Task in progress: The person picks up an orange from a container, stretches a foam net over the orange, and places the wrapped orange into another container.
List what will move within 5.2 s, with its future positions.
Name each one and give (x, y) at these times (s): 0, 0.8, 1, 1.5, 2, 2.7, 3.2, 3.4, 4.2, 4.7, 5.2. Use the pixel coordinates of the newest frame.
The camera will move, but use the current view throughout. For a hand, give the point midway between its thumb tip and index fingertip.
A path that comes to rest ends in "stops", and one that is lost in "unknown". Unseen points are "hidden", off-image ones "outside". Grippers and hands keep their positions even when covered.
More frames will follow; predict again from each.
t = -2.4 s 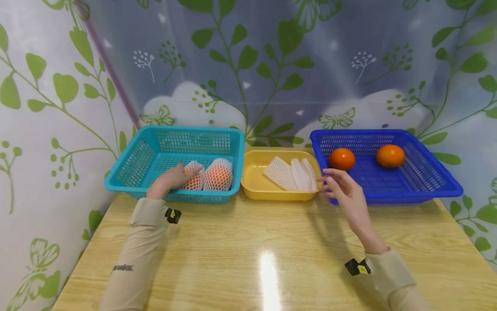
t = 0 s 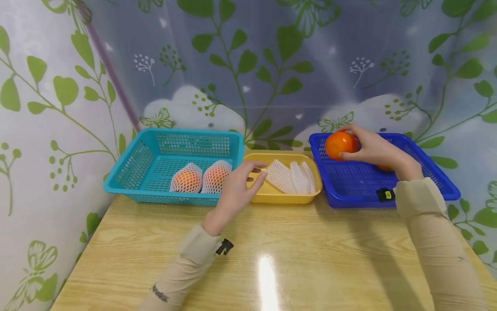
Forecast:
orange: (340, 145) (298, 167) (292, 173) (276, 202) (270, 219) (271, 224) stops
white foam net sleeve: (303, 178) (303, 178) (303, 178) (303, 178) (303, 178) (303, 178) (299, 174) (297, 172) (297, 156) (294, 156) (287, 161)
left hand: (266, 169) (295, 167) (291, 170) (279, 198) (271, 215) (274, 220) (272, 219) (273, 219) (274, 219) (276, 214) (267, 178)
right hand: (334, 144) (296, 163) (288, 168) (280, 196) (272, 213) (274, 220) (287, 175) (291, 172) (298, 157) (300, 154) (294, 166)

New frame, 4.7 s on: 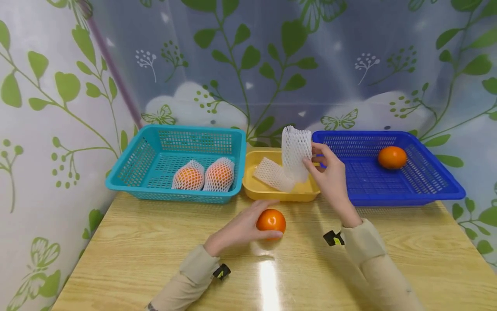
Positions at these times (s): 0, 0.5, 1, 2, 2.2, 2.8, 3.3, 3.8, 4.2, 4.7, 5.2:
orange: (271, 224) (272, 225) (272, 225) (272, 225) (272, 225) (272, 225) (271, 224) (270, 217) (269, 210) (271, 207) (272, 201)
white foam net sleeve: (297, 154) (290, 160) (285, 165) (280, 185) (280, 194) (273, 218) (271, 223) (270, 214) (269, 210) (271, 208) (273, 205)
left hand: (278, 213) (270, 177) (270, 169) (269, 182) (264, 184) (259, 202) (256, 206) (255, 202) (257, 191) (261, 193) (261, 183)
right hand: (303, 152) (297, 165) (301, 167) (293, 181) (294, 189) (286, 207) (283, 212) (282, 202) (277, 196) (280, 192) (287, 191)

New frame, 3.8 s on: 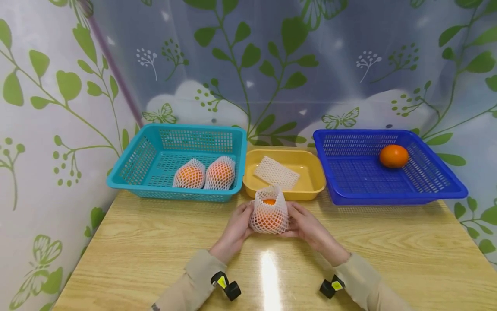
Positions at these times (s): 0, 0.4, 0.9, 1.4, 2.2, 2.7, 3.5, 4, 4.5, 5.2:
orange: (270, 215) (270, 208) (272, 206) (272, 200) (279, 196) (279, 194) (273, 193) (207, 153) (159, 155) (165, 175)
white foam net sleeve: (270, 213) (270, 208) (272, 207) (273, 203) (278, 198) (280, 197) (273, 197) (208, 157) (160, 160) (166, 174)
left hand: (256, 201) (258, 190) (262, 191) (262, 182) (266, 183) (274, 180) (273, 185) (210, 150) (165, 150) (170, 162)
right hand: (283, 201) (278, 195) (280, 190) (288, 190) (282, 189) (285, 187) (281, 191) (296, 183) (311, 179) (359, 152)

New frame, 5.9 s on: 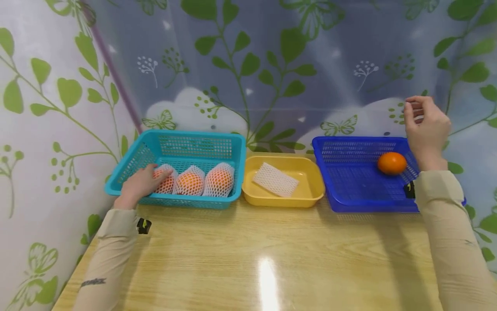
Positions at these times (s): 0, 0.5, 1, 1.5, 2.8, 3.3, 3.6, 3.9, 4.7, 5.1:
orange: (392, 163) (391, 163) (389, 164) (387, 166) (306, 166) (287, 177) (284, 194) (278, 215) (275, 230) (276, 231)
left hand: (168, 166) (167, 164) (171, 151) (223, 156) (301, 169) (287, 178) (283, 193) (277, 212) (276, 225) (276, 225)
right hand: (398, 105) (381, 147) unknown

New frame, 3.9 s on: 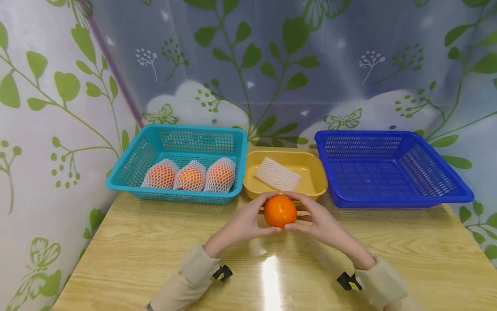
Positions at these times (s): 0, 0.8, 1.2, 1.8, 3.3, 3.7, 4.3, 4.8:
orange: (280, 212) (276, 227) stops
white foam net sleeve: (278, 175) (278, 175) (278, 175) (275, 176) (277, 163) (286, 189) (281, 195) (277, 216)
left hand: (278, 208) (277, 221) (278, 221) (278, 221) (261, 169) (277, 178) (275, 186) (265, 198)
right hand: (283, 207) (281, 211) (289, 173) (288, 172) (285, 176) (282, 186) (293, 187) (292, 204)

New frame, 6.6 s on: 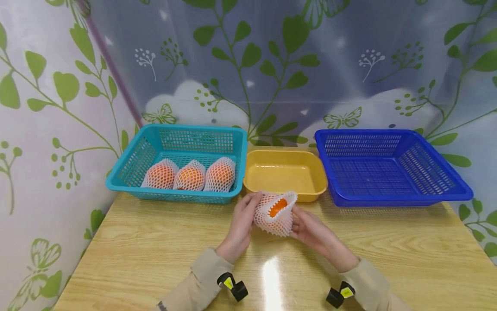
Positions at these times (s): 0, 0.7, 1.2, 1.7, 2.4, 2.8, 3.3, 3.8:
orange: (273, 214) (272, 217) (274, 213) (275, 207) (281, 199) (275, 197) (229, 166) (134, 142)
white foam net sleeve: (275, 214) (272, 217) (276, 213) (275, 209) (281, 201) (274, 199) (231, 167) (136, 141)
left hand: (262, 192) (266, 194) (268, 193) (268, 191) (273, 185) (275, 187) (232, 158) (145, 136)
right hand: (285, 202) (282, 209) (287, 199) (291, 193) (287, 195) (283, 196) (281, 188) (280, 190)

